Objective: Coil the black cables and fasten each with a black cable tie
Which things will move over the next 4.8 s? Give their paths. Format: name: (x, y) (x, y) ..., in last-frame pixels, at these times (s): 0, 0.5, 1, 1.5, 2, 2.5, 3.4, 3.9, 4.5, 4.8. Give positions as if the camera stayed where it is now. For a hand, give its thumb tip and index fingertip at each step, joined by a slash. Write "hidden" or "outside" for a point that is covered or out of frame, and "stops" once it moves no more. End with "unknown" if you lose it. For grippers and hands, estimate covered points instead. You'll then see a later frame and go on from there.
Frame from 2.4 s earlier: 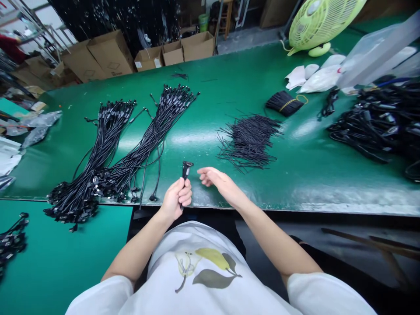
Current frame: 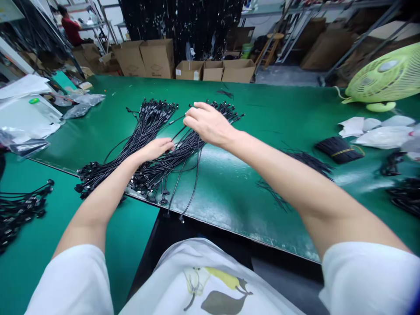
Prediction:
black cable: (178, 133) (191, 108) (188, 148) (227, 188) (218, 165) (204, 177) (223, 202) (239, 220) (246, 242) (248, 241)
left hand: (173, 145)/(172, 152) (131, 135)/(134, 144) (129, 145)/(133, 153) (193, 198)/(199, 207) (169, 171)/(176, 174) (184, 180)/(189, 180) (231, 208)/(227, 212) (234, 221)/(238, 234) (252, 236)/(241, 246) (261, 235)/(246, 243)
right hand: (192, 122)/(187, 126) (240, 93)/(239, 101) (237, 148)/(231, 148) (247, 182)/(245, 174) (262, 181)/(260, 184) (237, 209)/(243, 215) (235, 200)/(221, 194) (256, 196)/(238, 195) (249, 241)/(249, 242) (258, 239)/(257, 240)

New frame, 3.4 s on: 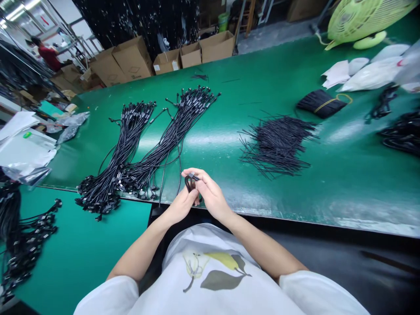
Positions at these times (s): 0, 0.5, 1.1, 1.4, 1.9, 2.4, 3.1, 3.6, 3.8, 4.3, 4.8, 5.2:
black cable: (191, 185) (205, 197) (224, 215) (226, 215) (236, 210) (219, 190) (226, 177) (216, 189) (216, 193) (200, 171) (202, 188) (210, 177)
black cable tie: hidden hidden hidden hidden hidden (305, 125) (223, 183) (213, 178) (209, 176) (200, 172) (205, 176) (209, 181)
left hand: (200, 188)/(201, 192) (201, 199)/(211, 210) (227, 209)/(219, 221) (236, 207)/(226, 217) (240, 211)/(234, 218) (220, 190)/(220, 197) (228, 181)/(228, 173) (219, 190)/(215, 178) (218, 195)/(215, 181) (199, 170)/(209, 161) (198, 175)/(210, 190) (211, 188)/(214, 179)
right hand: (196, 180)/(188, 177) (212, 172)/(202, 175) (226, 214)/(230, 216) (235, 211)/(237, 212) (238, 212)/(243, 214) (310, 122)/(304, 124) (233, 188)/(227, 190) (220, 196)/(216, 194) (221, 200)/(221, 203) (204, 170)/(207, 179) (204, 190)/(210, 200) (208, 183)/(217, 193)

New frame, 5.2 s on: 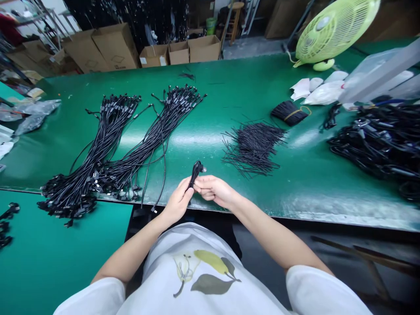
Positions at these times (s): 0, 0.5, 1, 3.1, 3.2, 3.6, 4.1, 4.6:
black cable: (194, 177) (204, 186) (212, 179) (418, 127) hidden hidden hidden hidden
black cable: (165, 162) (165, 162) (165, 162) (165, 162) (165, 162) (165, 162) (165, 162) (174, 161)
black cable tie: (193, 180) (203, 187) (211, 182) hidden hidden hidden hidden hidden
left hand: (195, 188)/(198, 178) (203, 184)/(209, 189) (214, 189)/(211, 193) unknown
right hand: (193, 183)/(200, 192) (205, 166)/(202, 166) (216, 173)/(211, 166) (400, 123)/(403, 128) (411, 118)/(405, 132) (282, 136)/(274, 133) (155, 161)/(151, 160) (174, 155)/(173, 156)

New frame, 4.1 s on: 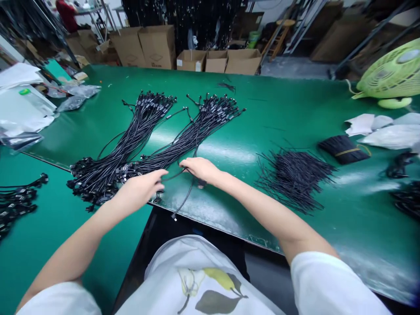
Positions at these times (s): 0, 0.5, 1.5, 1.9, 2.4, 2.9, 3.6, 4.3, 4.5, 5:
black cable: (193, 179) (202, 170) (225, 188) (225, 186) (218, 200) (210, 169) (221, 201) (221, 216) (226, 230) (226, 218)
left hand: (162, 185)/(163, 177) (113, 181)/(116, 175) (197, 193)/(201, 190) (193, 200)/(200, 207) (223, 201)/(222, 204) (178, 168)/(184, 174) (224, 215)/(223, 224) (232, 224)/(223, 232) (236, 238)/(228, 246) (233, 226)/(225, 235)
right hand: (186, 167)/(181, 165) (204, 165)/(201, 164) (255, 210)/(257, 213) (265, 188)/(263, 186) (235, 232)/(237, 238) (274, 196)/(267, 202) (233, 203)/(232, 200) (241, 204)/(223, 203) (246, 203)/(229, 207) (254, 219)/(236, 210)

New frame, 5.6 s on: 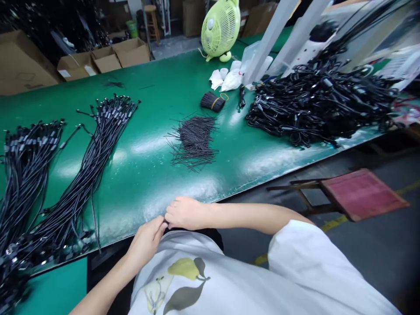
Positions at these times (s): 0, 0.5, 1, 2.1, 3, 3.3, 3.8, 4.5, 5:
black cable: (165, 224) (157, 212) (167, 196) (147, 202) (133, 213) (133, 220) (137, 202) (231, 146) hidden
black cable tie: hidden (207, 137) (177, 192) hidden (133, 213) (136, 212) (138, 205) hidden hidden
left hand: (165, 223)/(162, 234) (156, 213)/(159, 219) (165, 202)/(168, 190) (149, 213)/(153, 204) (112, 198)/(141, 203) (125, 216)/(135, 219) (137, 205)/(143, 196) (161, 205)/(162, 196) (120, 219)/(123, 210)
right hand: (167, 225)/(172, 219) (210, 137)/(207, 138) (182, 185)/(182, 191) (152, 203)/(156, 206) (136, 217)/(143, 217) (140, 207)/(147, 211) (140, 208)/(151, 217) (226, 146)/(222, 152) (265, 116)/(270, 115)

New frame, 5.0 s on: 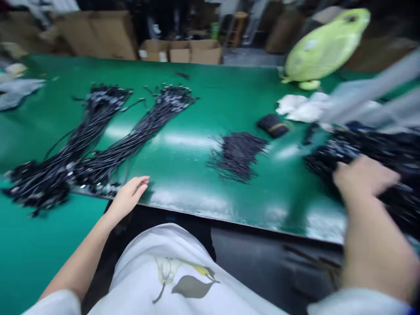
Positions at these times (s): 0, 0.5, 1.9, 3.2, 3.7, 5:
black cable: hidden hidden (149, 170) (140, 175) (150, 180) (164, 206)
left hand: (146, 186)/(150, 180) (122, 154)/(121, 148) (119, 165)/(129, 159) (113, 175)/(123, 172) (144, 181)/(151, 188) (164, 216)/(163, 225)
right hand: (336, 159)/(344, 162) (252, 148)/(247, 151) (160, 171)/(167, 174) (170, 205)/(175, 208) (161, 167)/(160, 176) (172, 184)/(165, 191)

